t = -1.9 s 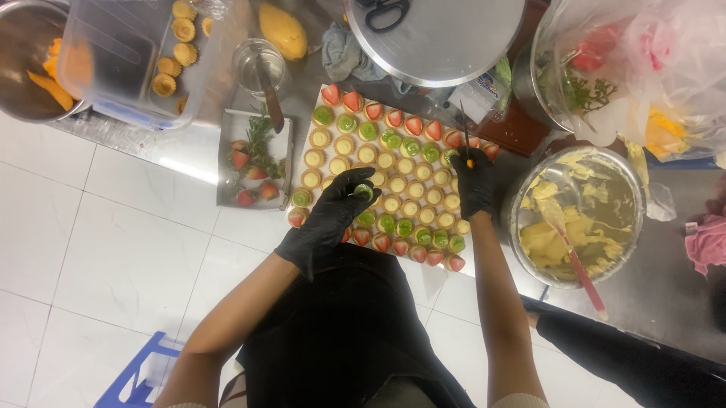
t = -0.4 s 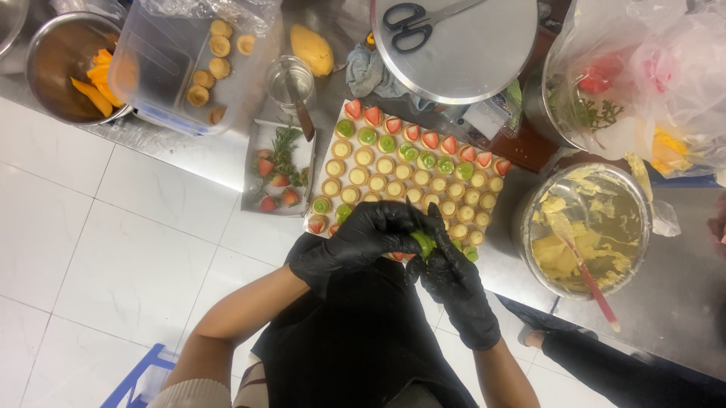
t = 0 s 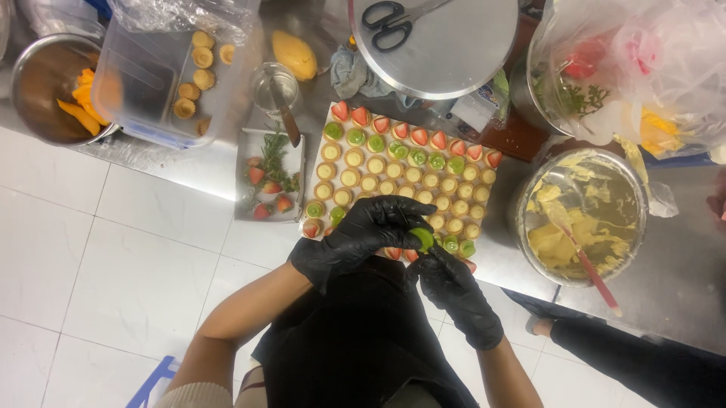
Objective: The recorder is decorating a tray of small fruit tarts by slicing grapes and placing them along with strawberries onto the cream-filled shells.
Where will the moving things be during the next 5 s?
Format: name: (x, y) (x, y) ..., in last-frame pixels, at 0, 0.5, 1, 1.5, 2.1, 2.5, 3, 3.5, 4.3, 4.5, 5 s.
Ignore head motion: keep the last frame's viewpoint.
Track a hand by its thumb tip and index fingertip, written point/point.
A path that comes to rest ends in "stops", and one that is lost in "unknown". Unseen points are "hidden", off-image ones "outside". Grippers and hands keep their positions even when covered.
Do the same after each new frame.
small knife with orange handle: (432, 244) (459, 243) (504, 187) (475, 196) (482, 165) (495, 168) (435, 251) (436, 246) (490, 227) (453, 201) (400, 212)
cut green grape: (421, 239) (431, 172) (450, 186) (460, 193) (473, 173) (469, 165) stops
green grape: hidden hidden hidden hidden hidden hidden hidden hidden (484, 154) (448, 178) (396, 202)
left hand: (411, 240)/(426, 210) (428, 175)/(433, 163) (445, 193)/(452, 184) (448, 198)/(451, 179) (412, 186)/(413, 171) (440, 146)/(446, 125) (553, 84)/(558, 81) (527, 89)/(527, 81) (487, 167)/(500, 141) (443, 193)/(455, 166) (386, 218)/(394, 199)
right hand: (437, 269)/(429, 249) (467, 249)/(464, 227) (472, 205)/(473, 195) (462, 200)/(462, 192) (474, 175)/(479, 172) (483, 183)/(490, 175) (433, 255)/(434, 244) (434, 251)/(431, 240) (498, 234)/(474, 233) (463, 222)/(477, 178) (407, 233)/(414, 186)

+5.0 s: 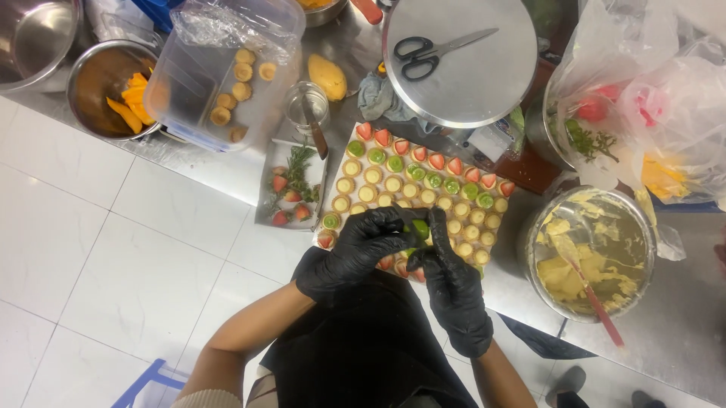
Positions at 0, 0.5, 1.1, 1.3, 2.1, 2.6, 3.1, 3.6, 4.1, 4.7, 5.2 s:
small knife with orange handle: (422, 240) (426, 244) (406, 222) (403, 228) (424, 261) (445, 258) (515, 198) (521, 189) (517, 148) (494, 168) (504, 170)
green grape: (417, 230) (414, 235) (420, 242) (403, 231) (413, 253) (436, 251) (364, 214) (339, 192) (315, 171) (310, 161) (310, 161)
left hand: (407, 244)/(416, 227) (403, 244)/(419, 218) (410, 257)/(421, 232) (397, 242)/(409, 219) (402, 255)/(412, 245) (425, 259)/(433, 255) (367, 219)/(374, 201) (301, 193)/(297, 180) (314, 182)/(311, 160) (320, 204)/(315, 185) (325, 212)/(319, 189)
right hand: (426, 260)/(437, 217) (431, 268)/(440, 226) (427, 267)/(437, 221) (421, 265)/(429, 222) (413, 267)/(414, 249) (439, 262)/(440, 252) (501, 204)/(504, 206) (502, 203)/(507, 202) (495, 163)/(502, 162) (492, 157)/(485, 151) (500, 140)/(498, 146)

